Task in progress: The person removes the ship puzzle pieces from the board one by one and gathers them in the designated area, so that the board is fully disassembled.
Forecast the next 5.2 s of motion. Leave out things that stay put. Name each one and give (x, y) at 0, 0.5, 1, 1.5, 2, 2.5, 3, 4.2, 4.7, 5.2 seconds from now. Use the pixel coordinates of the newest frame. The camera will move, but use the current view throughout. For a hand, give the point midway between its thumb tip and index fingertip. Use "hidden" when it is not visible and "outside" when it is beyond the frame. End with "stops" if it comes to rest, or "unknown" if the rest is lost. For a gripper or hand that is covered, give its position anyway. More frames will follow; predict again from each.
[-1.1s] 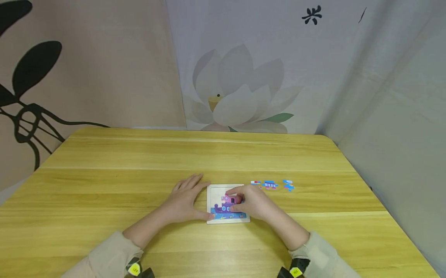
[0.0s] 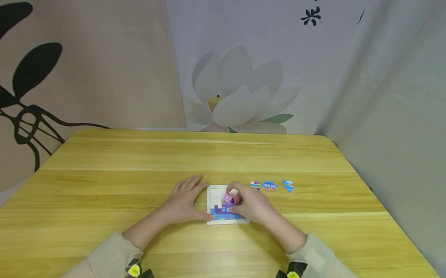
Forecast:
pink ship cabin puzzle piece: (227, 201) (227, 200) (230, 197) (246, 192) (262, 192) (275, 194) (275, 197) (275, 201) stops
right hand: (224, 201) (224, 201) (227, 195) (242, 192) (258, 192) (272, 192) (271, 194) (260, 193) (242, 196) (233, 200)

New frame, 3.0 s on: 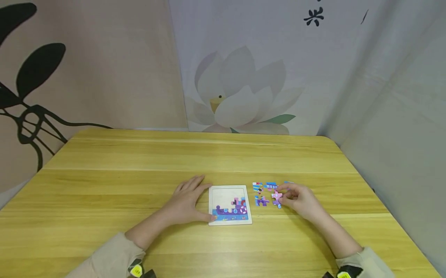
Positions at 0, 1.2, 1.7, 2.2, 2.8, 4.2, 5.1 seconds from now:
pink, purple and blue edge puzzle piece: (240, 202) (240, 202) (240, 202) (240, 201) (240, 202) (241, 198) (261, 196)
right hand: (273, 195) (262, 194) (244, 197) (235, 201) (234, 204) (235, 198) (257, 195)

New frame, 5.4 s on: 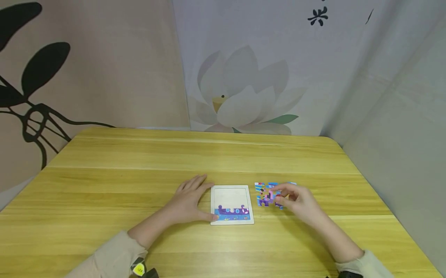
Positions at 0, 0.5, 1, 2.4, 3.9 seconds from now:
pink, purple and blue edge puzzle piece: (273, 196) (290, 196) (298, 199) stops
right hand: (268, 195) (285, 196) (294, 198) (291, 199) (249, 197)

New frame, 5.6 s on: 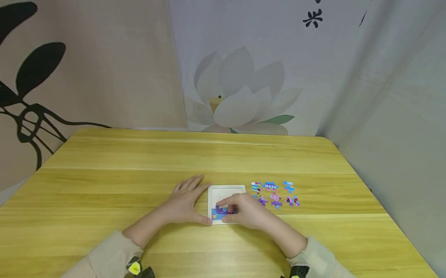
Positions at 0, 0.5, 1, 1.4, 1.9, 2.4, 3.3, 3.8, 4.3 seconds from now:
blue corner puzzle piece with purple bow: (217, 214) (218, 214) (218, 213) (218, 213) (218, 213) (219, 213) (228, 211) (244, 215) (257, 217)
right hand: (216, 213) (216, 213) (216, 213) (216, 212) (217, 211) (217, 209) (227, 208) (243, 211) (254, 213)

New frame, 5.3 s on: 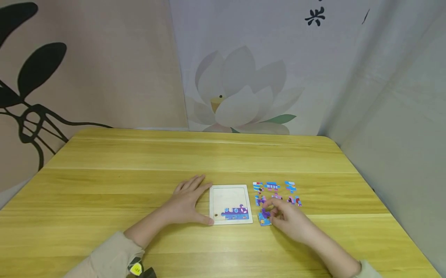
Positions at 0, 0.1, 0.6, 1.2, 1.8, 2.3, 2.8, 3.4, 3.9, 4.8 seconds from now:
right hand: (262, 214) (262, 214) (263, 216) (261, 214) (257, 212) (243, 211) (232, 212) (230, 215) (230, 214) (232, 211)

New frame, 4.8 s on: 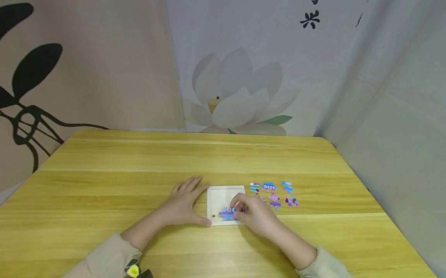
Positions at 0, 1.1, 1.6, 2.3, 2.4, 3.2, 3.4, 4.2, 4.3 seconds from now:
purple hull puzzle piece with blue water: (229, 214) (254, 206) (268, 210) (280, 215) (280, 216) stops
right hand: (229, 212) (254, 204) (267, 207) (279, 211) (279, 213) (277, 217) (277, 217) (273, 207) (270, 206)

